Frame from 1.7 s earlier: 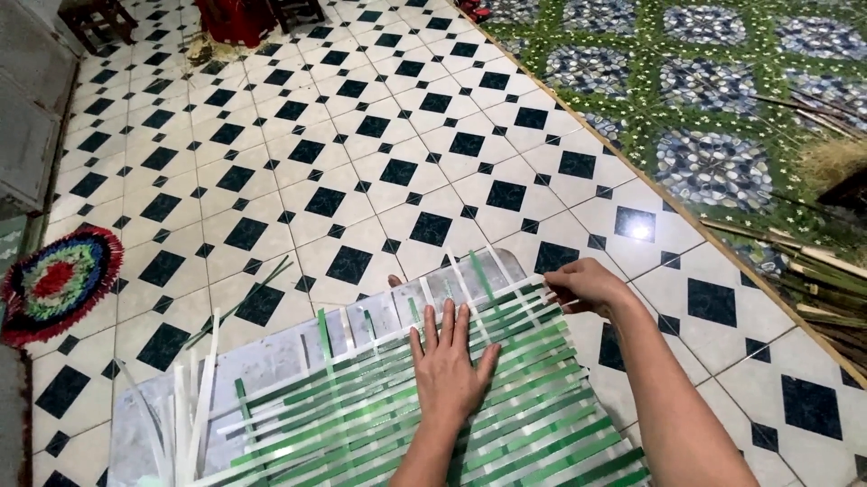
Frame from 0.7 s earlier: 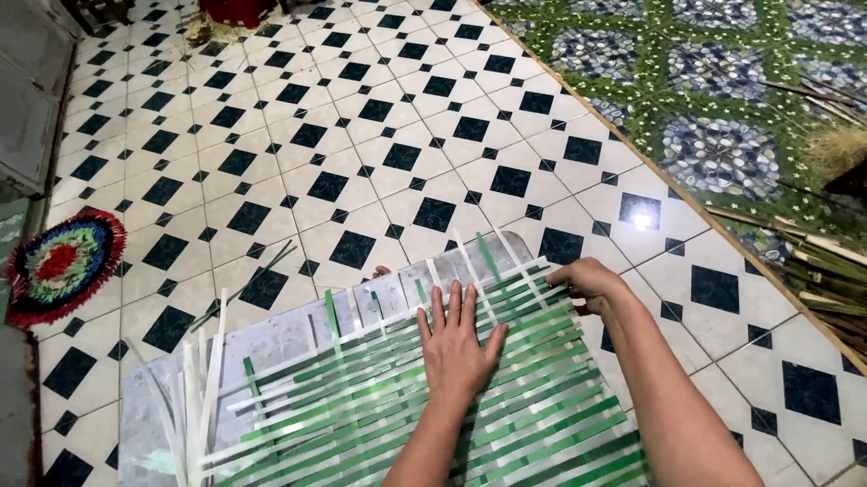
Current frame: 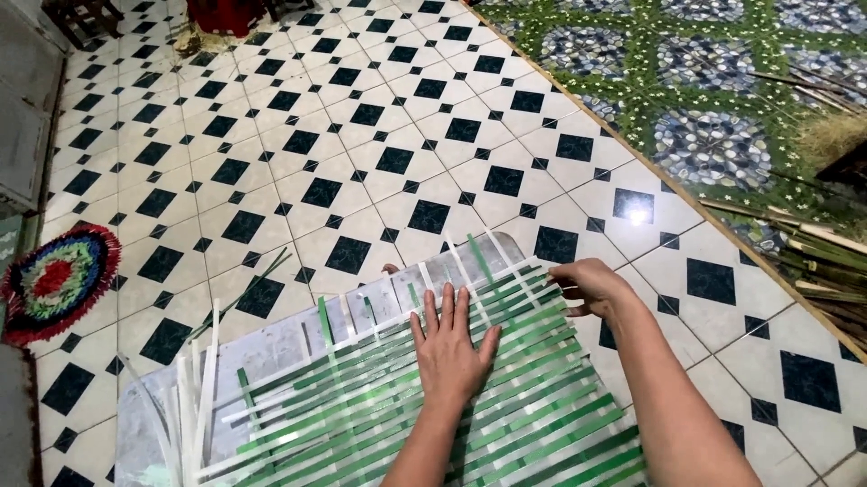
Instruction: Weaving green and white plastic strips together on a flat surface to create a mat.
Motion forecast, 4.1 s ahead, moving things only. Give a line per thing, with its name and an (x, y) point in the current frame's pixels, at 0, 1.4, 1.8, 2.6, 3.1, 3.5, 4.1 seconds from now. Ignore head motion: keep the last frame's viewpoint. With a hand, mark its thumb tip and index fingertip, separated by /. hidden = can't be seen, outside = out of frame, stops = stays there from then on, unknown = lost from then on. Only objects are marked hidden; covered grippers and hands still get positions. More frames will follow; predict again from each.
long white plastic strip: hidden hidden hidden (566, 329) (565, 328) (568, 328) (573, 352)
left hand: (500, 325)/(464, 289) (489, 331)/(453, 292) (530, 327)/(525, 287) stops
right hand: (543, 272)/(546, 279) (540, 329)/(567, 282) (540, 338)/(536, 304) (547, 286)/(543, 289) (549, 283)/(537, 280) (549, 278)/(535, 276) (565, 306)/(545, 301)

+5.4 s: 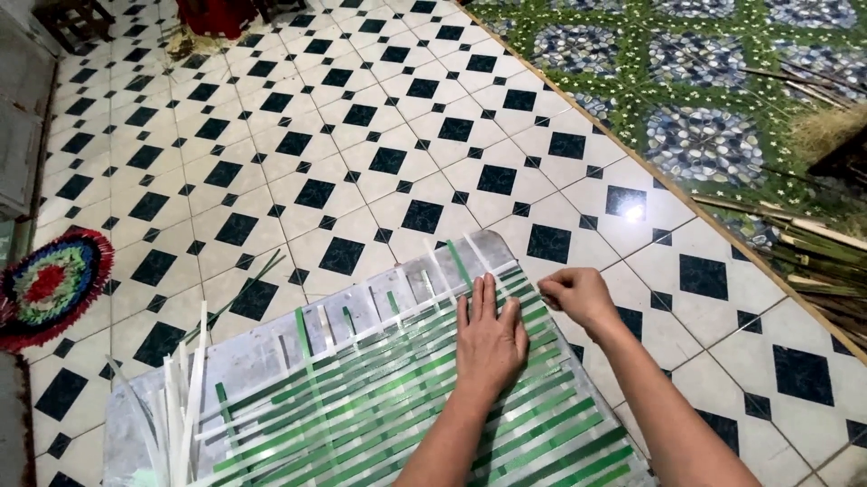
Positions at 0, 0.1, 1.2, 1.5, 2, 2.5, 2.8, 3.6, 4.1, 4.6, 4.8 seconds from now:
long white plastic strip: (562, 338) (563, 336) (566, 348) (568, 348) (568, 350) (570, 357) (570, 357) (566, 361) (574, 357) stops
right hand: (539, 287)/(538, 288) (544, 290)/(542, 291) (545, 305)/(544, 305) (547, 305)/(545, 303) (545, 313)/(545, 310) (547, 317)/(547, 312) (546, 316)/(545, 312) (532, 328)/(540, 333) (547, 320)/(549, 323) (554, 324)/(555, 327) (552, 326)/(554, 328)

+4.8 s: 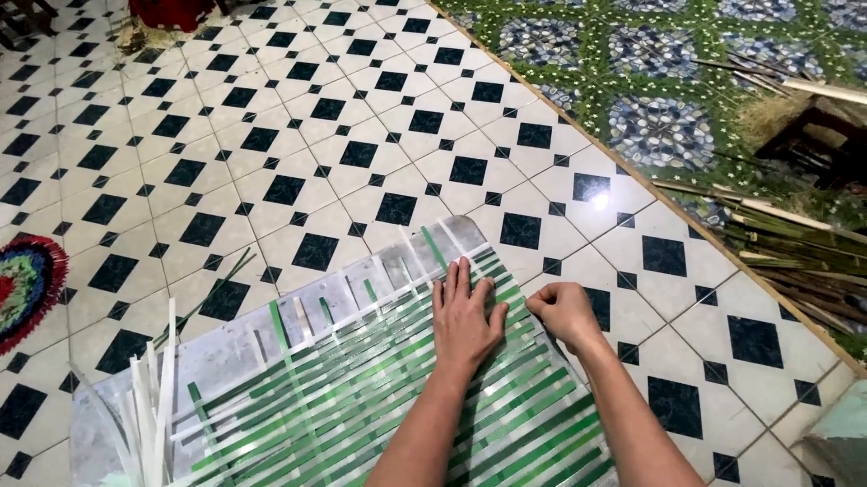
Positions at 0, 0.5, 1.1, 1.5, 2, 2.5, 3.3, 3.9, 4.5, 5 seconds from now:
green and white woven strip mat: (387, 390) (390, 391) (388, 391) (388, 391) (389, 392) (389, 394) (390, 404) (395, 408) stops
left hand: (508, 306)/(492, 285) (506, 305)/(492, 286) (508, 305)/(492, 284) (509, 305)/(494, 286) (506, 308)/(492, 285) (508, 311)/(493, 285) (499, 317)/(472, 283) (508, 325)/(483, 284) stops
right hand: (527, 304)/(529, 306) (532, 300)/(532, 304) (517, 302)/(523, 304) (528, 300)/(530, 300) (525, 311)/(532, 318) (531, 314)/(532, 315) (531, 318)/(532, 328) (531, 325)/(536, 321) (538, 319)/(541, 320) (540, 320)/(542, 322)

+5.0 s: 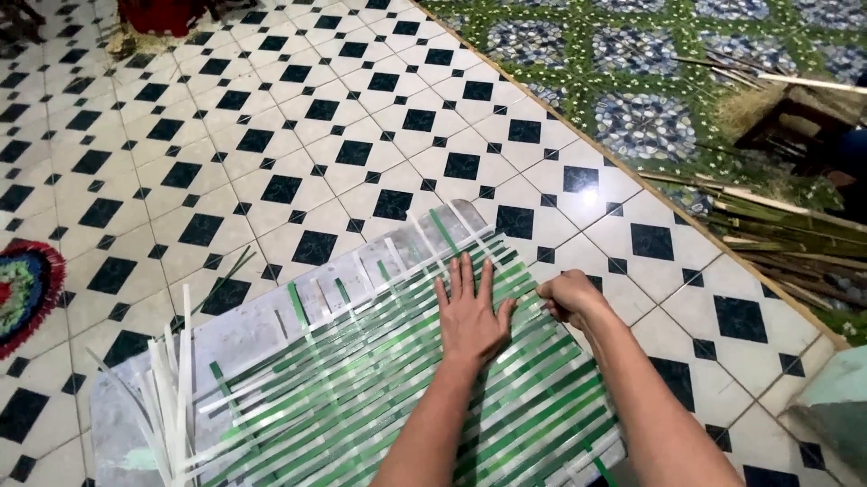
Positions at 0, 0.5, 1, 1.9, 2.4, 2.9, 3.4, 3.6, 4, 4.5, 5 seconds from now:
left hand: (516, 297)/(488, 258) (516, 300)/(490, 261) (514, 301)/(489, 262) (522, 304)/(489, 261) (522, 303)/(490, 261) (518, 306)/(491, 261) (516, 305)/(490, 259) (515, 305)/(490, 259) (520, 307)/(491, 260) (531, 315)/(490, 261) (523, 309)/(484, 268)
right hand: (541, 292)/(543, 295) (549, 287)/(542, 298) (546, 303)/(545, 299) (551, 295)/(548, 298) (545, 305)/(543, 312) (553, 306)/(549, 312) (533, 314)/(540, 317) (538, 316)/(541, 319) (552, 312)/(549, 314) (552, 317)/(551, 319) (555, 318)/(550, 322)

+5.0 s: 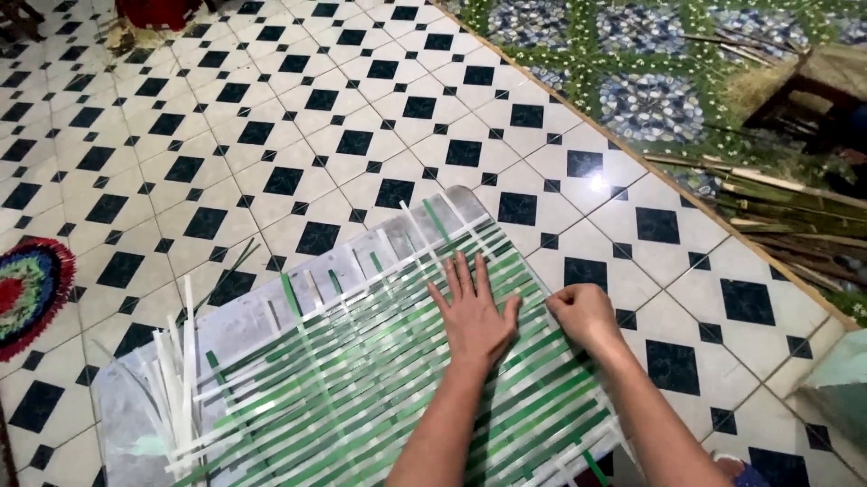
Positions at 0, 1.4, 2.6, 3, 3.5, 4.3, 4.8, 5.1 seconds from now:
right hand: (552, 304)/(547, 307) (545, 303)/(547, 297) (547, 304)/(555, 276) (548, 304)/(559, 277) (560, 301)/(568, 287) (551, 302)/(549, 310) (557, 310)/(559, 308) (551, 313)/(556, 308)

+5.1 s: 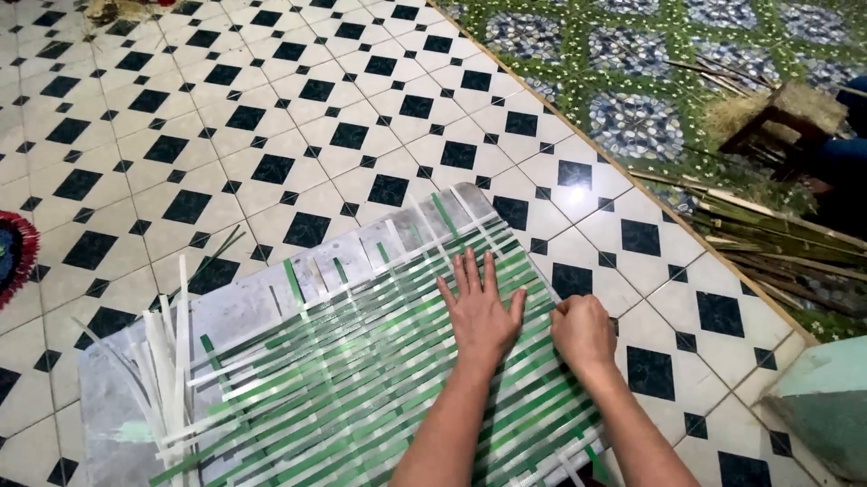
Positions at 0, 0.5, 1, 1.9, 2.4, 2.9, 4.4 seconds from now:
left hand: (525, 289)/(488, 253) (527, 290)/(489, 254) (527, 290)/(489, 256) (527, 291)/(488, 255) (530, 292)/(488, 254) (532, 292)/(491, 254) (555, 320)/(501, 258)
right hand: (555, 314)/(559, 310) (545, 318)/(550, 318) (541, 322)/(551, 321) (556, 312)/(557, 319) (570, 314)/(571, 309) (553, 318)/(554, 324) (559, 332)/(563, 331)

